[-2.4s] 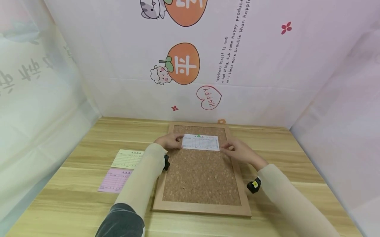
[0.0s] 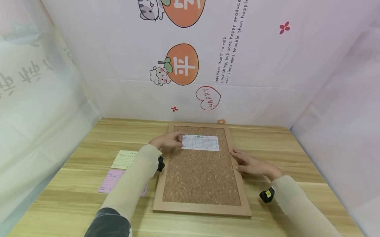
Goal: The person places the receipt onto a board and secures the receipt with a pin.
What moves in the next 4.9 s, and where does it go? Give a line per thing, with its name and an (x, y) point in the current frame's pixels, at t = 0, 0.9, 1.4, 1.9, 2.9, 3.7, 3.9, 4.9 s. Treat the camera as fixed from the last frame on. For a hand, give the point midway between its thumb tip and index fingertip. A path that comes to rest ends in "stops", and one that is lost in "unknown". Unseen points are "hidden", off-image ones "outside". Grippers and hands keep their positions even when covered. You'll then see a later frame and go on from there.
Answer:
yellow receipt: (128, 159) (128, 159) (128, 159) (128, 159) (128, 159) (136, 161) stops
left hand: (188, 140) (168, 142) (152, 145) (135, 150) (127, 156) (127, 157) (128, 158) (125, 155)

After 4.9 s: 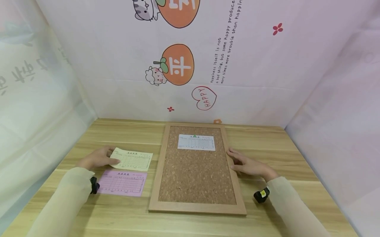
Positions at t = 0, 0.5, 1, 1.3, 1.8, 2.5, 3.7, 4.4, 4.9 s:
yellow receipt: (131, 159) (129, 157) (130, 154) (131, 152) (132, 150) (140, 147) (164, 147) (176, 149) (184, 152)
left hand: (121, 155) (119, 151) (120, 149) (120, 147) (120, 146) (127, 143) (152, 144) (163, 146) (171, 149)

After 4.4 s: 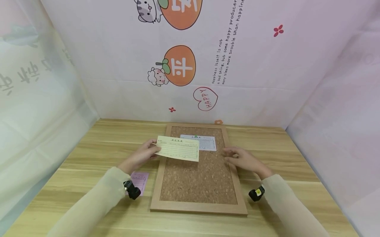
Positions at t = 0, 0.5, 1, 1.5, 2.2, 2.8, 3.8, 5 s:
yellow receipt: (178, 149) (186, 151) (190, 152) (193, 153) (195, 156) (197, 159) stops
left hand: (164, 146) (173, 149) (177, 149) (179, 150) (179, 152) (182, 157) stops
right hand: (228, 153) (218, 152) (216, 152) (215, 154) (217, 156) stops

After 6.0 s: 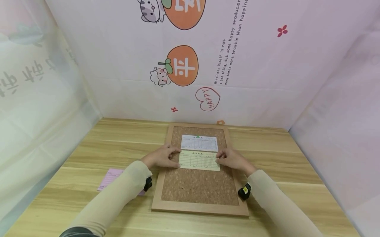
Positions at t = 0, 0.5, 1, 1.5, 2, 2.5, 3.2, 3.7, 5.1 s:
black pushpin: (260, 172) (260, 172) (260, 172) (260, 172) (260, 172) (260, 172) (260, 172) (259, 168) (239, 157)
right hand: (220, 159) (224, 159) (234, 155) (251, 156) (263, 167) (264, 171) (264, 171) (264, 168) (243, 155)

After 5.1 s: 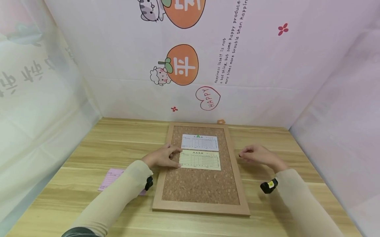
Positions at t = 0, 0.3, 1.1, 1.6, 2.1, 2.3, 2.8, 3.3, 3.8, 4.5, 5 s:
black pushpin: (240, 156) (233, 154) (217, 151) (210, 150) (202, 150) (199, 150) stops
right hand: (243, 154) (237, 152) (221, 150) (213, 149) (206, 149) (203, 149) stops

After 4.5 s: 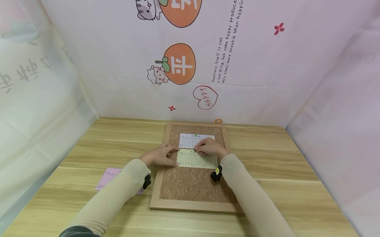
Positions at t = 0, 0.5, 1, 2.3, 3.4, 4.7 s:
right hand: (199, 149) (199, 150) (199, 150) (200, 149) (206, 146) (229, 152)

